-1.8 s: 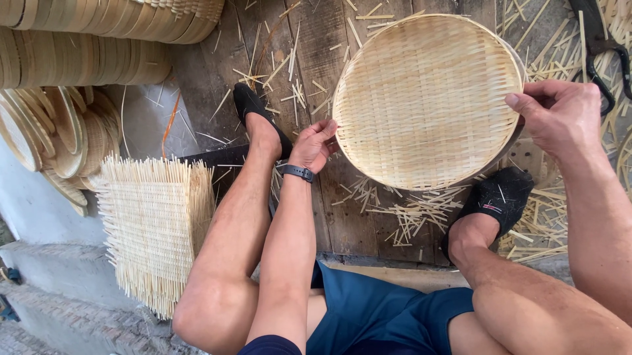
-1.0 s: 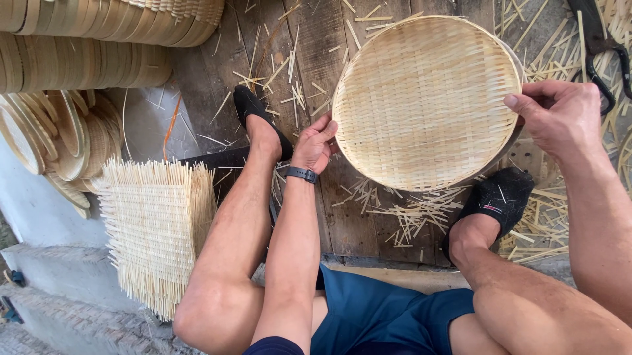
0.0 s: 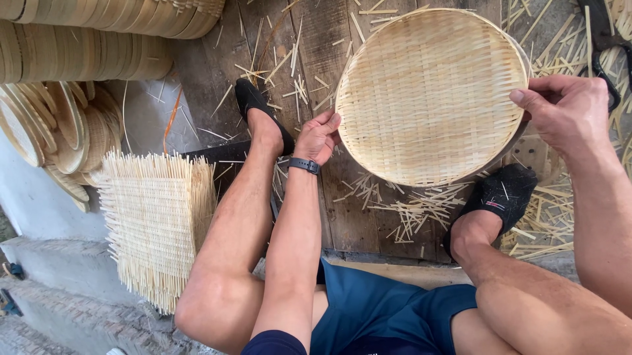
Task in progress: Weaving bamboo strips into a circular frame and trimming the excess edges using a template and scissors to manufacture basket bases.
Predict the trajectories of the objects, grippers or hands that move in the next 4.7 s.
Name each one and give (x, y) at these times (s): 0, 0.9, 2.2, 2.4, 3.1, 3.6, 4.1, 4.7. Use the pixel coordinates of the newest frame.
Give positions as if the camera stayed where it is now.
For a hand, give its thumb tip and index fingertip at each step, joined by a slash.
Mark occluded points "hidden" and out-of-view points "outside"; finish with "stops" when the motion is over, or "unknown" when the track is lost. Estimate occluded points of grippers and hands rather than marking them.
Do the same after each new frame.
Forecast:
round woven bamboo tray: (432, 98) (431, 95) (431, 83) (430, 83) (430, 80) (427, 80) (436, 85) (440, 82)
left hand: (337, 116)/(344, 106) (338, 117)/(347, 127) (340, 107)/(344, 94) (339, 105)/(343, 93) (340, 96)/(339, 81) (412, 188)/(423, 152) (408, 183)/(423, 164) (409, 179)/(423, 163)
right hand: (514, 95)/(528, 89) (514, 93)/(528, 87) (520, 80)/(527, 67) (520, 78)/(525, 68) (519, 89)/(532, 68) (521, 105)/(525, 91) (538, 92)/(524, 88) (530, 100)/(522, 94)

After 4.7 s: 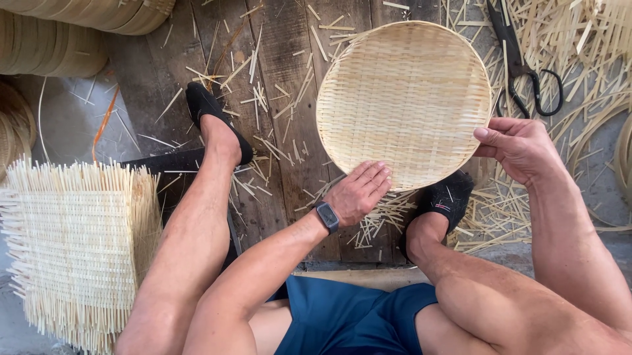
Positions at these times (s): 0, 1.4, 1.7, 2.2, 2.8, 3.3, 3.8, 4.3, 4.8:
round woven bamboo tray: (404, 106) outside outside outside stops
round wooden template with handles: hidden (402, 123) (402, 123) (384, 117) (373, 114) stops
square woven bamboo mat: (69, 251) (69, 251) (69, 251) (75, 261) (37, 251) (29, 235) outside (80, 195) (78, 191)
left hand: (376, 192)/(389, 177) outside outside (163, 257)/(96, 240) (58, 267)/(43, 260) (17, 272)/(15, 262) outside (179, 237)/(123, 212) (173, 235)/(120, 208)
right hand: (480, 128)/(472, 122) (522, 137)/(504, 147) (500, 139)/(485, 145) (424, 154)/(419, 164) (426, 168)/(424, 183) (434, 171)/(428, 185) (440, 171)/(435, 182) (446, 164)/(443, 174) (445, 162)/(442, 171)

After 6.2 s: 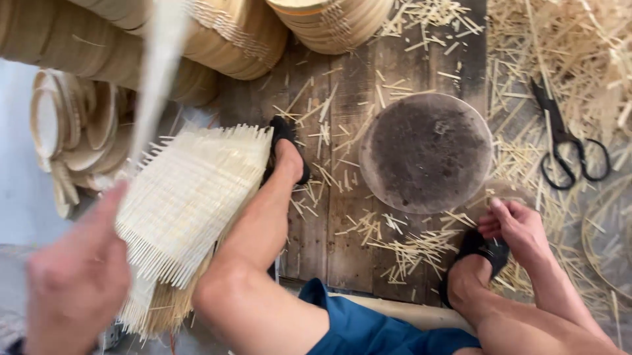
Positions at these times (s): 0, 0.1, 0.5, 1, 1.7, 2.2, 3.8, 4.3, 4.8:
square woven bamboo mat: (158, 84) (313, 98) (427, 156) (429, 150) (426, 149) (416, 148) (434, 146) stops
left hand: (113, 234)/(115, 183) (228, 226)/(241, 184) (386, 220)/(404, 202) (362, 161)/(354, 154) (406, 222)/(430, 171) (402, 224)/(426, 172) (504, 172)/(505, 171) (522, 160)/(521, 142) (414, 112)/(444, 109)
right hand: (495, 201)/(487, 212) (511, 190)/(496, 201) (497, 168)/(497, 161) (497, 165)/(504, 153) (491, 165)/(499, 154) outside unknown

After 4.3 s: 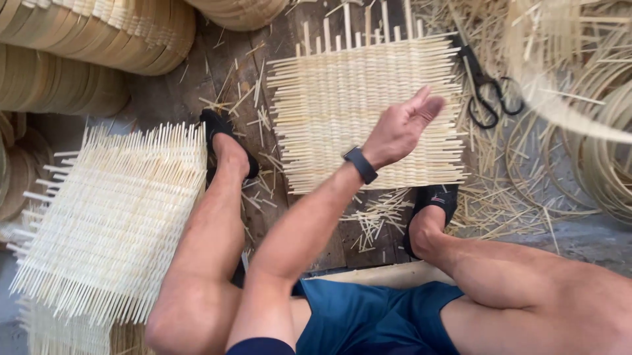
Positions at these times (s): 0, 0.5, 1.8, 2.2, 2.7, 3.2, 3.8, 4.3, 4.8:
thin bamboo hoop: hidden (439, 59) (361, 40) (361, 55) (381, 80) (374, 105) (362, 114) (365, 116) (366, 118)
left hand: (441, 118)/(439, 98) (327, 87)/(357, 79) (234, 75)/(265, 67) (254, 84)/(269, 85) (280, 81)/(276, 64) (380, 128)/(394, 112) (297, 129)/(295, 115) (301, 130)/(294, 115) (302, 138)/(298, 130)

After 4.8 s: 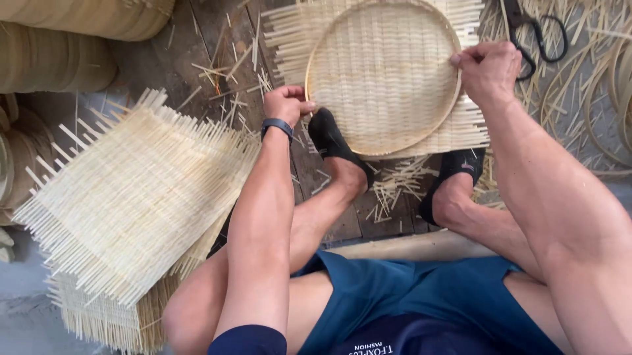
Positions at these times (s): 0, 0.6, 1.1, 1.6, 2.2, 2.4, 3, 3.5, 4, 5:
square woven bamboo mat: (380, 74) (380, 79) (390, 67) (390, 62) (390, 76) (391, 82) (390, 82) (380, 92) (376, 41) (397, 86)
thin bamboo hoop: (383, 77) (382, 83) (392, 77) (389, 73) (389, 88) (388, 92) (389, 87) (380, 94) (376, 42) (397, 87)
left hand: (311, 103)/(306, 93) (308, 96)/(303, 99) (367, 1)/outside outside (375, 2)/outside outside/(376, 6) outside/(361, 10) (335, 11)/(332, 42) (278, 42)/(280, 55) (310, 88)/(319, 84)
right hand: (455, 55)/(464, 52) (458, 63)/(467, 57) (359, 164)/(359, 114) (358, 159)/(358, 119) (392, 41)/(388, 15) (402, 4)/outside outside/(434, 26) outside/(432, 30) outside (505, 55)/(475, 72)

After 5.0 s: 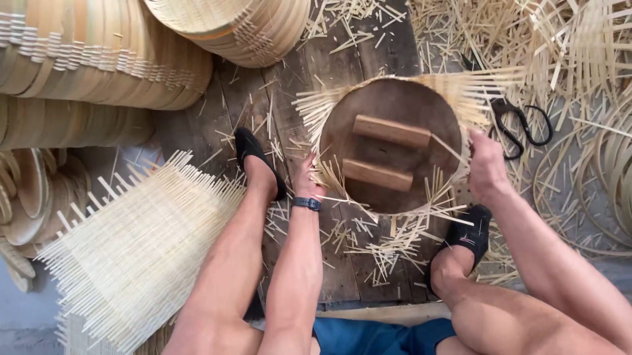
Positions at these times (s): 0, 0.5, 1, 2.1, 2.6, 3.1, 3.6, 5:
round wooden template with handles: (391, 146) (376, 155) (365, 157) (371, 154) (373, 155) (377, 158) (375, 163) (374, 163)
square woven bamboo mat: (391, 146) (376, 157) (365, 163) (372, 155) (373, 156) (377, 162) (373, 168) (371, 167)
thin bamboo hoop: (391, 146) (376, 157) (365, 160) (372, 155) (373, 156) (377, 160) (373, 165) (374, 166)
large black scissors: (502, 106) (483, 105) (494, 149) (449, 152) (437, 120) (443, 120) (444, 123) (428, 112)
left hand: (313, 148)/(321, 144) (399, 131)/(339, 137) (389, 168)/(339, 125) (399, 157)/(343, 121) (399, 161)/(346, 121) (397, 176)/(359, 121) (387, 192)/(375, 128) (388, 204)/(362, 136)
right hand: (477, 126)/(456, 138) (489, 148)/(519, 123) (481, 161)/(507, 167) (456, 175)/(490, 170) (454, 145)/(484, 128) (451, 140)/(480, 127) (461, 138)/(477, 126) (445, 138)/(468, 110)

